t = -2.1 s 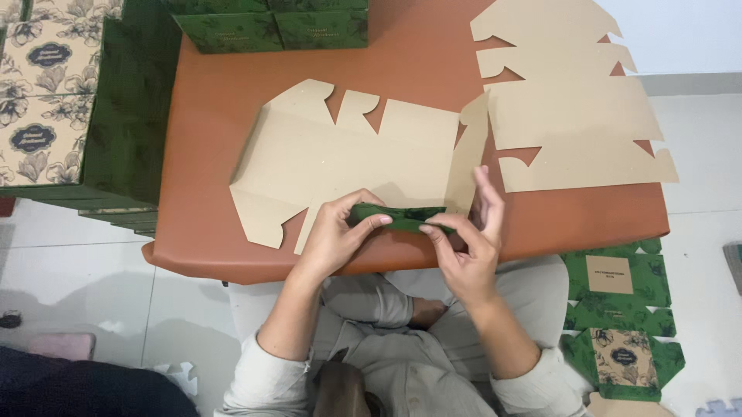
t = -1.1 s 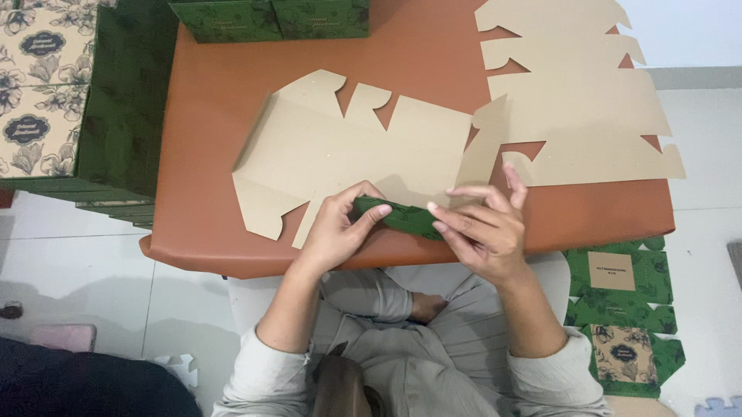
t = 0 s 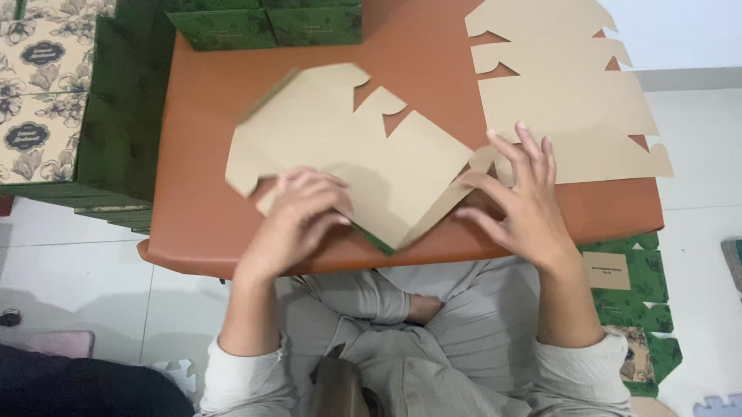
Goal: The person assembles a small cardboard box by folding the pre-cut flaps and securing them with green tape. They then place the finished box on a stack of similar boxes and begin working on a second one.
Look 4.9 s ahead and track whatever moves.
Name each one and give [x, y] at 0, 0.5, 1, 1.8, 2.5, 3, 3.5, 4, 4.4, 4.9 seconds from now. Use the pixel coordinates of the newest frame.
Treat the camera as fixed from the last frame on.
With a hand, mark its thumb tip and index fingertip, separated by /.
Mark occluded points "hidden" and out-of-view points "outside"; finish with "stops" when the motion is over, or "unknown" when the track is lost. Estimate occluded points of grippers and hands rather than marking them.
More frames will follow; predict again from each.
green and tan floral cardboard box: [348, 156] [358, 149] [350, 157] [341, 141] [346, 143] [351, 146] [355, 149] stops
left hand: [345, 215]/[348, 217] [335, 243]/[346, 244] [331, 270]/[334, 272] [340, 225]/[330, 223] [312, 219]/[301, 226] [322, 228]/[310, 221] [328, 222]/[317, 227] [326, 216]/[318, 217] stops
right hand: [454, 218]/[456, 179] [395, 272]/[389, 218] [386, 249]/[378, 220] [362, 205]/[347, 176] [359, 202]/[346, 187] [359, 207]/[347, 194] [359, 206]/[346, 198] [359, 207]/[350, 198] stops

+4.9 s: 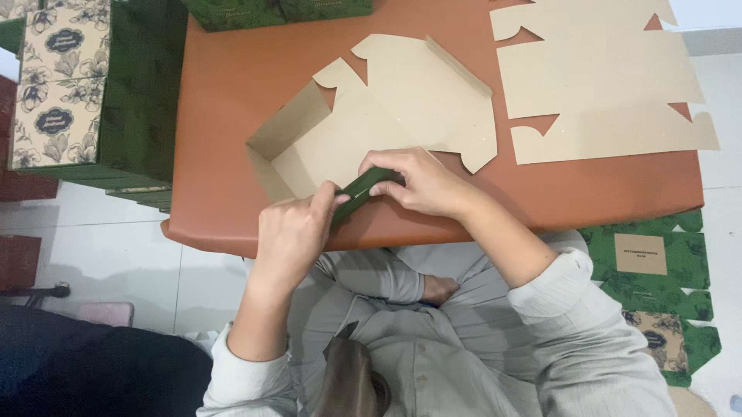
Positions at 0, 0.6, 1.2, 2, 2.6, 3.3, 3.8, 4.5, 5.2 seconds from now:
left hand: [337, 202]/[328, 201] [329, 214]/[320, 209] [323, 206]/[323, 202] [318, 204]/[317, 209] [324, 198]/[320, 207] [316, 189]/[314, 201] [326, 186]/[322, 193] [330, 203]/[323, 186] [368, 235]/[350, 194]
right hand: [369, 191]/[362, 183] [368, 191]/[363, 183] [369, 194]/[362, 185] [362, 190]/[356, 196] [361, 189]/[355, 201] [354, 203]/[349, 197] [354, 197]/[350, 200] [372, 180]/[362, 170] [462, 165]/[466, 132]

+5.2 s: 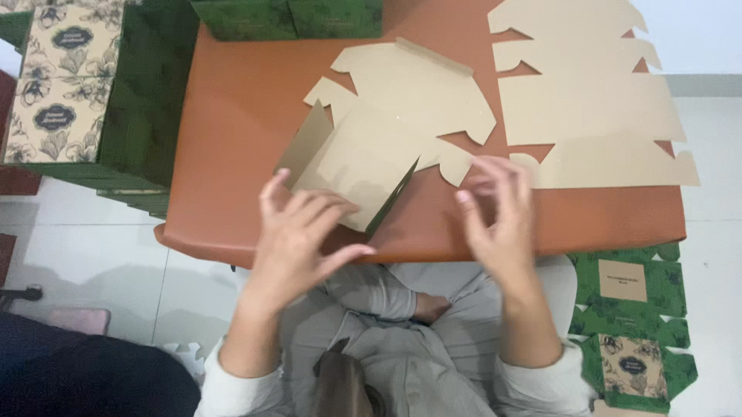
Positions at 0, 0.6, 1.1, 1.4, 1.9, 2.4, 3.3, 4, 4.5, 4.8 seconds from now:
green and tan floral cardboard box: [385, 141] [389, 124] [387, 133] [396, 132] [400, 137] [396, 129] [386, 128] [387, 112] stops
left hand: [372, 249]/[357, 208] [312, 163]/[304, 127] [310, 164]/[301, 132] [303, 152]/[304, 133] [333, 101]/[323, 97] [336, 113]/[342, 93] [342, 119]/[350, 77] [354, 95]/[350, 79] [311, 98]/[324, 81] [425, 207]/[413, 184]
right hand: [466, 187]/[472, 156] [468, 97]/[480, 78] [483, 92]/[498, 61] [477, 86]/[477, 87] [478, 57]/[460, 65] [475, 58]/[472, 58] [436, 116]/[430, 82] [434, 106]/[430, 91] [445, 104]/[439, 91] [450, 105]/[442, 98]

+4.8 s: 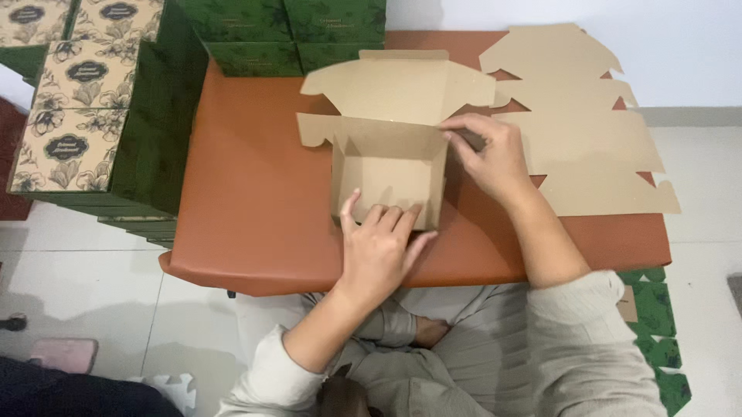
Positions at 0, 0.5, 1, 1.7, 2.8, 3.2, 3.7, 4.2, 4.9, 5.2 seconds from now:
green and tan floral cardboard box: [391, 141] [400, 133] [419, 150] [430, 150] [431, 154] [433, 148] [397, 151] [402, 157] [391, 163] [377, 163]
left hand: [427, 234]/[416, 213] [386, 212]/[387, 206] [383, 205]/[380, 209] [389, 209]/[384, 212] [400, 212]/[402, 212] [403, 208]/[398, 209] [374, 246]/[370, 223] [319, 219]/[309, 200] [358, 247]/[372, 226] [368, 223]/[362, 225]
right hand: [447, 138]/[440, 132] [451, 183]/[432, 180] [434, 182]/[441, 178] [435, 195]/[442, 201] [434, 200]/[431, 207] [417, 200]/[406, 197] [457, 199]/[422, 188] [445, 248]/[425, 233] [404, 238]/[387, 214] [402, 239]/[385, 221]

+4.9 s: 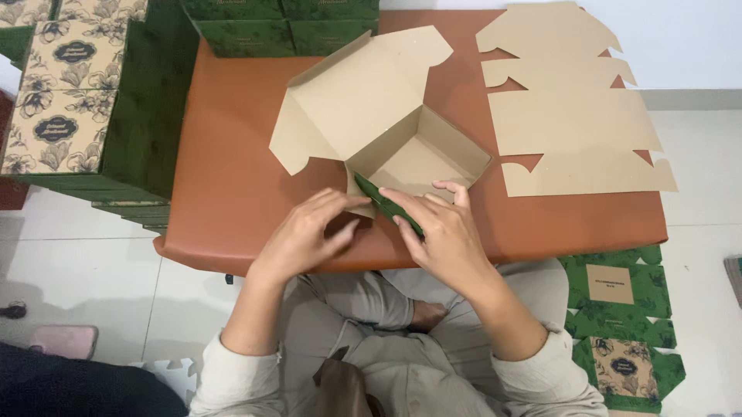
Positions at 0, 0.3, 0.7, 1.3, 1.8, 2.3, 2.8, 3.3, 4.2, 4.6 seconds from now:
green and tan floral cardboard box: [385, 141] [371, 142] [367, 141] [368, 139] [365, 139] [358, 137] stops
left hand: [353, 227]/[366, 206] [363, 204]/[356, 205] [368, 204]/[360, 201] [373, 209]/[368, 180] [365, 206]/[356, 193] [364, 196]/[355, 195] [368, 201]/[358, 197] [354, 200]/[347, 203] [352, 192]/[348, 195] [344, 202]/[337, 197]
right hand: [399, 217]/[381, 194] [397, 219]/[380, 200] [396, 219]/[379, 204] [394, 219]/[377, 206] [393, 220]/[380, 199] [391, 219]/[383, 205] [390, 222]/[383, 203] [387, 223]/[385, 209] stops

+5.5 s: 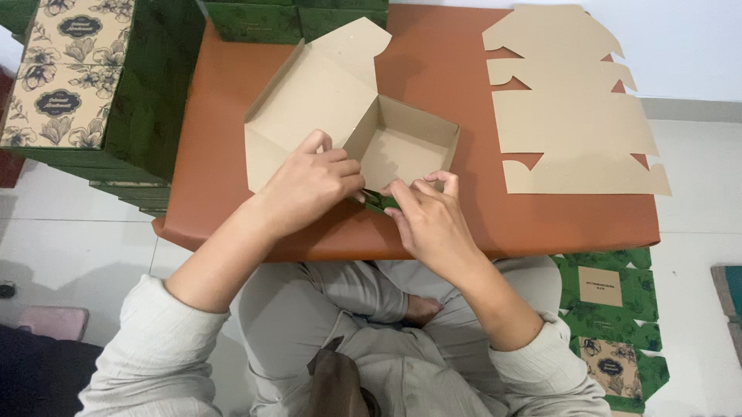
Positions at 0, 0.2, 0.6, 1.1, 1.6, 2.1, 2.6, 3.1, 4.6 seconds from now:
green and tan floral cardboard box: [359, 125] [360, 123] [360, 125] [357, 129] [412, 140] [414, 142] [418, 179] [416, 189] [409, 188]
left hand: [361, 191]/[352, 186] [368, 196]/[362, 185] [378, 205]/[378, 181] [365, 199]/[366, 194] [352, 162]/[352, 179] [320, 118]/[325, 89] [363, 181]/[355, 115] [362, 187]/[363, 124] [375, 232]/[375, 216]
right hand: [388, 211]/[388, 199] [387, 210]/[387, 199] [385, 211]/[383, 195] [389, 220]/[387, 208] [497, 47]/[484, 32] [507, 117]/[507, 79] [483, 179]/[489, 133] [476, 188]/[481, 146] [471, 229]/[454, 231]

